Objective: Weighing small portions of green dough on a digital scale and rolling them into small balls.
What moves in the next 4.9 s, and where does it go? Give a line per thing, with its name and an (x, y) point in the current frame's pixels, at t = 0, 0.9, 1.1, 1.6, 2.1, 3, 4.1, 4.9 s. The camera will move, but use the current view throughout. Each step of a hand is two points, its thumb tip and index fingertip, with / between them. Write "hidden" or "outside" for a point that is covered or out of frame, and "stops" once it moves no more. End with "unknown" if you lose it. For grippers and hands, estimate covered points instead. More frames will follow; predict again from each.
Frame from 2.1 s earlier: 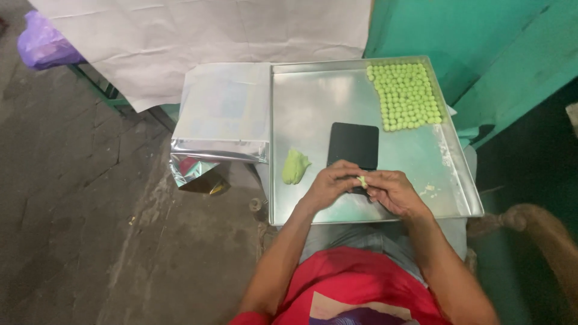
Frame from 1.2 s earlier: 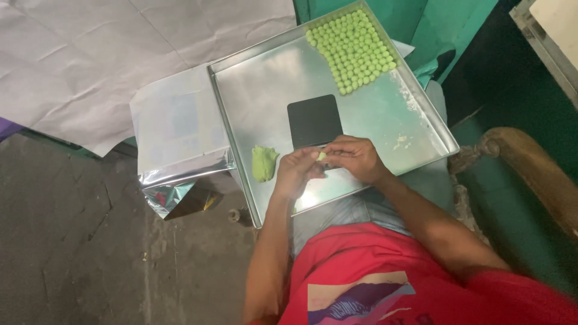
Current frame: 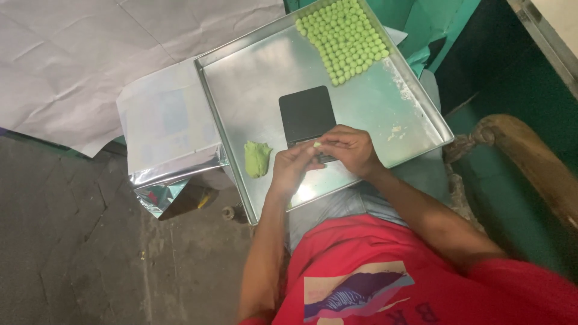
small green dough ball: (317, 144) (318, 149) (314, 145) (316, 151) (321, 146) (319, 147) (324, 144) (349, 109)
left hand: (315, 149)/(322, 146) (320, 154)/(318, 145) (314, 150)/(311, 143) (311, 152)/(315, 150) (321, 153)/(319, 143) (317, 152)/(319, 143) (328, 152)/(327, 133) (248, 132)/(237, 118)
right hand: (321, 148)/(318, 140) (323, 144)/(321, 146) (321, 151)/(319, 145) (320, 154)/(317, 146) (325, 145)/(324, 146) (325, 148)/(321, 148) (323, 149)/(319, 149) (367, 81)/(363, 86)

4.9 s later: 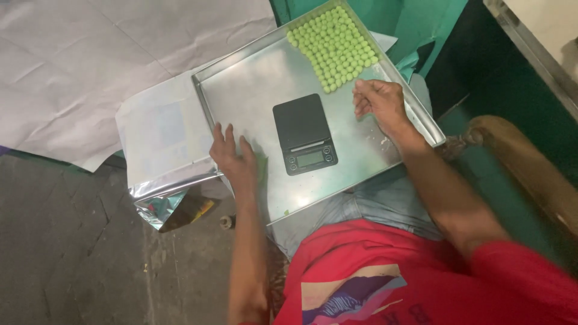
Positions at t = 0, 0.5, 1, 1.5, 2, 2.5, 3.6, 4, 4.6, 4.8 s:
small green dough ball: (341, 112) (355, 92) (356, 97) (352, 97) (354, 101) (354, 94) (354, 97) (352, 100) (341, 111) (340, 106)
left hand: (242, 139)/(231, 125) (245, 144)/(245, 137) (246, 143)/(246, 137) (247, 143)/(247, 137) (247, 144)/(247, 138) (247, 144)/(247, 137) (248, 143)/(249, 138) (248, 143)/(249, 138) (269, 155)/(241, 144) (265, 156)/(247, 148)
right hand: (357, 84)/(353, 90) (356, 91)/(351, 92) (350, 99)/(349, 93) (349, 99)/(346, 93) (346, 106)/(347, 94) (348, 97)/(346, 93) (356, 92)/(349, 92) (352, 92)/(347, 96) (339, 116)/(336, 111) (342, 108)/(337, 105)

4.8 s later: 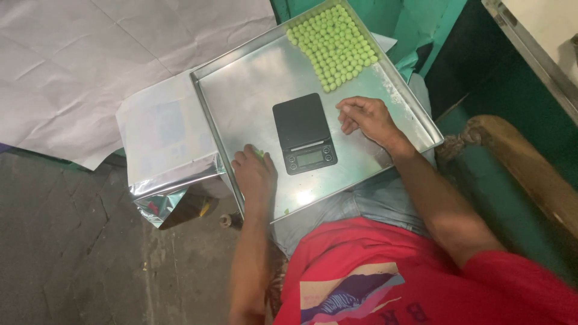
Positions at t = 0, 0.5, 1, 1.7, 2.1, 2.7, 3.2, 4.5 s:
large green dough lump: (258, 155) (257, 148) (253, 153) (260, 161) (258, 160) (259, 161) (259, 162) (262, 177)
small green dough ball: (340, 107) (351, 103) (351, 105) (356, 99) (361, 97) (317, 60) (298, 46) (294, 50)
left hand: (266, 156)/(248, 148) (263, 140)/(253, 132) (249, 145)/(253, 148) (266, 154)/(258, 158) (261, 153)/(256, 159) (260, 155)/(255, 160) (260, 152)/(254, 160) (270, 175)/(263, 167)
right hand: (343, 109)/(338, 106) (345, 108)/(345, 104) (346, 109)/(345, 102) (350, 102)/(347, 97) (356, 99)/(355, 89) (313, 62)/(316, 56) (290, 50)/(294, 47) (276, 181)/(275, 168)

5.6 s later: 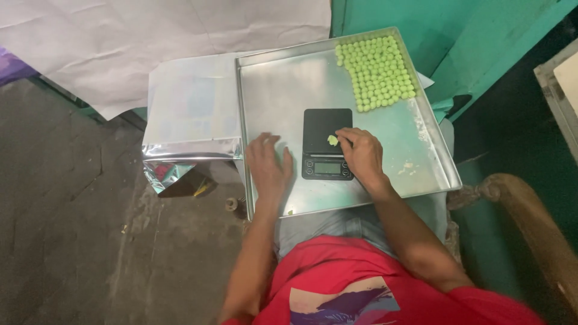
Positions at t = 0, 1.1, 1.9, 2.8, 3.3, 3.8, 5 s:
small green dough ball: (333, 140) (326, 162) (334, 164) (324, 165) (322, 155) (324, 159) (324, 160)
left hand: (286, 150)/(279, 138) (322, 160)/(325, 159) (328, 167)/(330, 159) (321, 161)/(327, 162) (322, 157)/(323, 148) (319, 157)/(327, 159) (328, 162)/(330, 155)
right hand: (341, 138)/(336, 135) (327, 167)/(327, 155) (340, 162)/(338, 160) (328, 169)/(327, 158) (326, 164)/(323, 154) stops

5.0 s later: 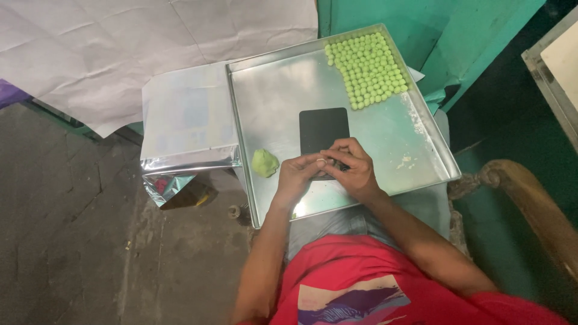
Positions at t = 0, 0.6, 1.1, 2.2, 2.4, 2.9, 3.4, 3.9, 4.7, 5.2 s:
small green dough ball: (321, 161) hidden hidden hidden (332, 149) hidden hidden hidden (308, 207) (316, 194)
left hand: (325, 162)/(326, 155) (329, 167)/(322, 153) (328, 168)/(322, 149) (290, 148)/(300, 148) (287, 149)/(297, 148) (296, 147)/(303, 132) (284, 162)/(312, 125) (308, 165)/(306, 143) (311, 206)/(294, 177) (304, 195)/(293, 176)
right hand: (321, 165)/(321, 150) (319, 170)/(319, 161) (320, 170)/(314, 160) (338, 151)/(334, 148) (336, 152)/(330, 143) (338, 152)/(330, 138) (314, 184)/(308, 142) (305, 178)/(303, 134) (308, 212)/(301, 203) (316, 199)/(312, 188)

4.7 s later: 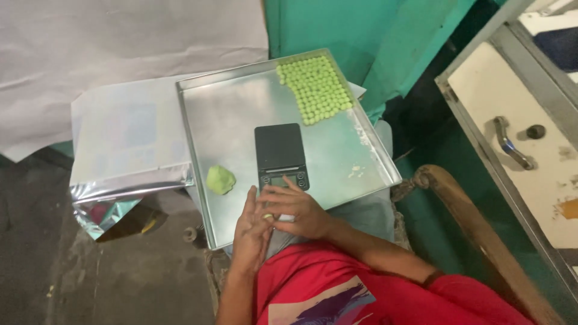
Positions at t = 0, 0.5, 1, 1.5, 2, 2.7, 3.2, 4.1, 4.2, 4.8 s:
large green dough lump: (220, 180) (220, 180) (220, 180) (220, 180) (220, 173) (251, 175) (264, 181) (228, 162) (224, 165) (215, 172)
small green dough ball: (269, 217) (276, 202) (303, 99) hidden hidden hidden hidden hidden hidden hidden
left hand: (273, 216)/(253, 188) (265, 205)/(253, 187) (242, 186)/(210, 166) (238, 184)/(211, 163) (230, 175)/(212, 166) (257, 171)/(246, 157) (280, 189)/(260, 166) (239, 163)/(222, 146) (235, 167)/(215, 151) (290, 159)/(287, 155)
right hand: (269, 222)/(262, 213) (277, 208)/(273, 197) (303, 98)/(303, 88) (283, 80)/(283, 79) (278, 85)/(274, 76) (275, 183)/(272, 167) (277, 188)/(274, 177) (288, 152)/(291, 143) (285, 149)/(284, 147) (291, 164)/(291, 154)

